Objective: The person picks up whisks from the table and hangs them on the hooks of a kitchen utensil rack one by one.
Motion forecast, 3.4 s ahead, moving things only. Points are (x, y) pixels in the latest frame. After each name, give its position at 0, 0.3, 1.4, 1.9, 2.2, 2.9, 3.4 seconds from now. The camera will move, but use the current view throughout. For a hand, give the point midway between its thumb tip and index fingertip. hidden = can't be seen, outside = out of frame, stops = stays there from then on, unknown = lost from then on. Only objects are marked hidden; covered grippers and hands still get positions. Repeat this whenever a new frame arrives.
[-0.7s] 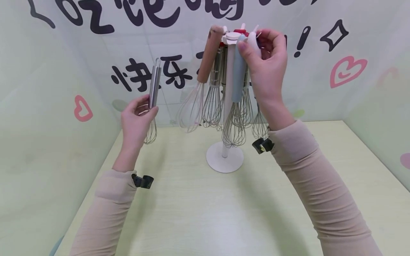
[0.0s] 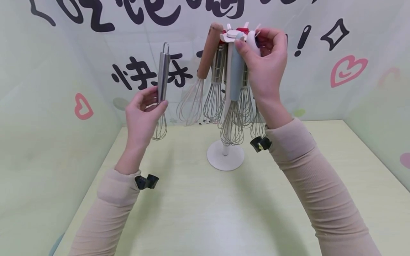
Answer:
stainless steel whisk: (162, 90) (171, 89) (203, 85) (208, 87) (210, 87) (214, 87) hidden
left hand: (157, 94) (166, 94) (197, 91) (201, 91) (203, 93) (207, 96) unknown

